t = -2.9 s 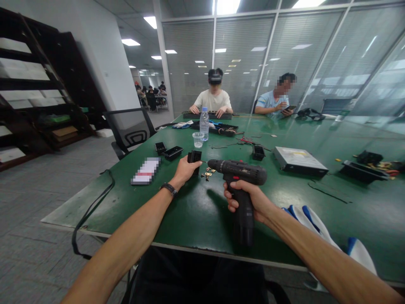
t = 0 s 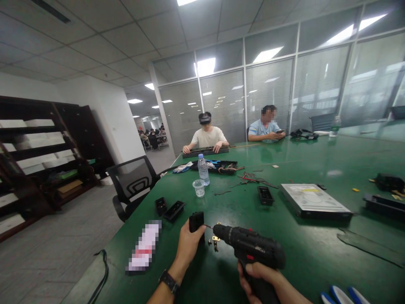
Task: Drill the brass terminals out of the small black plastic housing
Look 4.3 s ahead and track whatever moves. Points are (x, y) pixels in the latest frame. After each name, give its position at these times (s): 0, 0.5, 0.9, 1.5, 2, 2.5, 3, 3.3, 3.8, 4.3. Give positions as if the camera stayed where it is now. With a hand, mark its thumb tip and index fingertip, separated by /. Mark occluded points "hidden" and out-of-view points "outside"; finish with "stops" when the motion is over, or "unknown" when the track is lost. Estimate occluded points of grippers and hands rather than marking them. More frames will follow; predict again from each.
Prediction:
right hand: (249, 266)/(242, 276) (248, 266)/(241, 275) (250, 267)/(243, 275) (250, 267)/(241, 272) (251, 266)/(243, 269) stops

